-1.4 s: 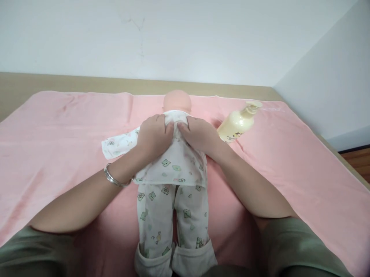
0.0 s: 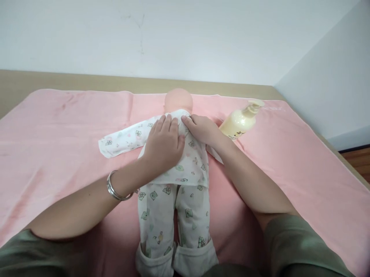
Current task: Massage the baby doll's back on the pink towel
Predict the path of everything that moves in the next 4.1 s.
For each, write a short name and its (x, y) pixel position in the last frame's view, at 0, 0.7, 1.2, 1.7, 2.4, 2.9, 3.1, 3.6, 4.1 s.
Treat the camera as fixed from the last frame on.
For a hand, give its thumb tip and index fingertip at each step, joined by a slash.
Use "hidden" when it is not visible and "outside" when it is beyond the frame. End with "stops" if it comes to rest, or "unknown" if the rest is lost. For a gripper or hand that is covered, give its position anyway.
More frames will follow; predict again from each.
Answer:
left hand: (180, 131)/(175, 118) (174, 122)/(169, 119) (173, 123)/(170, 128) (174, 125)/(171, 128) (177, 130)/(173, 120) (175, 127)/(171, 120) (175, 128)/(173, 119) (170, 120)/(170, 127) (166, 117)/(172, 125)
right hand: (181, 115)/(186, 126) (181, 118)/(187, 127) (180, 119)/(186, 125) (178, 121)/(185, 126) (181, 118)/(185, 127) (180, 120)/(184, 122) (182, 119)/(187, 122) (177, 124)/(184, 115) (178, 124)/(175, 107)

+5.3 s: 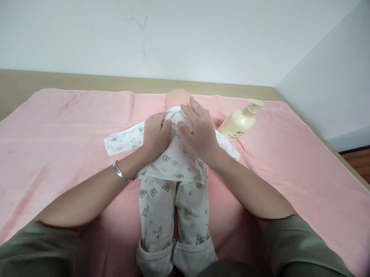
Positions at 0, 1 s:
baby doll in white patterned pajamas: (175, 174) (183, 172)
left hand: (169, 120)/(171, 127) (227, 90)/(238, 97)
right hand: (180, 122)/(178, 107) (280, 56)/(270, 33)

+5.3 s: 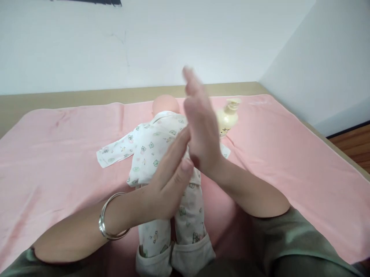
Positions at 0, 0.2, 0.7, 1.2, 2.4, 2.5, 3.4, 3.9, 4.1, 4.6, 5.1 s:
right hand: (182, 96)/(182, 64) (157, 128)/(154, 113) (163, 129)/(162, 117) (159, 133)/(155, 119) (164, 132)/(163, 117) (158, 142)/(156, 124) (175, 111)/(176, 118) (168, 124)/(175, 128) (169, 119)/(174, 129) (167, 123)/(177, 130) (167, 126)/(175, 129)

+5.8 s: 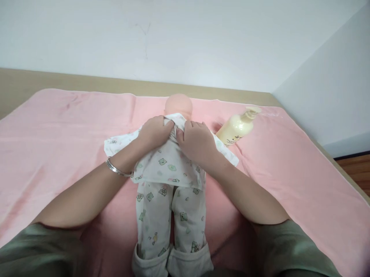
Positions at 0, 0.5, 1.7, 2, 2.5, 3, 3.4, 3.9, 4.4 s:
left hand: (171, 122)/(169, 129) (171, 124)/(171, 128) (174, 123)/(170, 125) (176, 127)/(174, 131) (174, 128)/(172, 128) (175, 128)/(172, 126) (170, 123)/(169, 129) (170, 117)/(167, 128) (174, 124)/(172, 129)

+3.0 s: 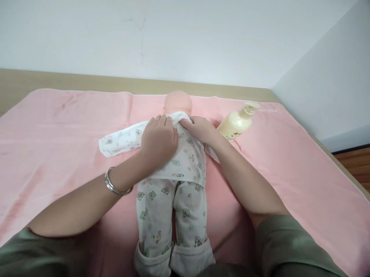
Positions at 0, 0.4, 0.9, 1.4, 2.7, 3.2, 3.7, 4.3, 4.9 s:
left hand: (174, 126)/(171, 124) (169, 121)/(168, 127) (169, 115)/(166, 126) (172, 122)/(171, 128) (169, 116)/(169, 127) (168, 113)/(169, 123) (167, 116)/(163, 124) (169, 116)/(167, 126) (168, 117)/(166, 127)
right hand: (180, 118)/(184, 129) (180, 124)/(183, 126) (180, 126)/(184, 125) (181, 122)/(185, 127) (176, 117)/(182, 131) (176, 113)/(180, 124) (176, 120)/(182, 130) (177, 123)/(185, 126) (176, 124)/(184, 125)

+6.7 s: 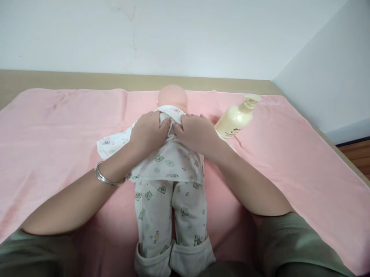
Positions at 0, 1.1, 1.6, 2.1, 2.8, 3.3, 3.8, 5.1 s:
left hand: (166, 117)/(165, 125) (167, 119)/(166, 126) (166, 118)/(164, 126) (173, 126)/(169, 131) (165, 118)/(157, 125) (160, 116)/(158, 124) (160, 117)/(157, 125) (177, 127)/(172, 110)
right hand: (177, 122)/(181, 131) (177, 124)/(183, 129) (177, 127)/(181, 130) (178, 116)/(184, 128) (175, 122)/(180, 127) (164, 129)/(164, 115) (163, 134)/(159, 116) (184, 178)/(170, 145)

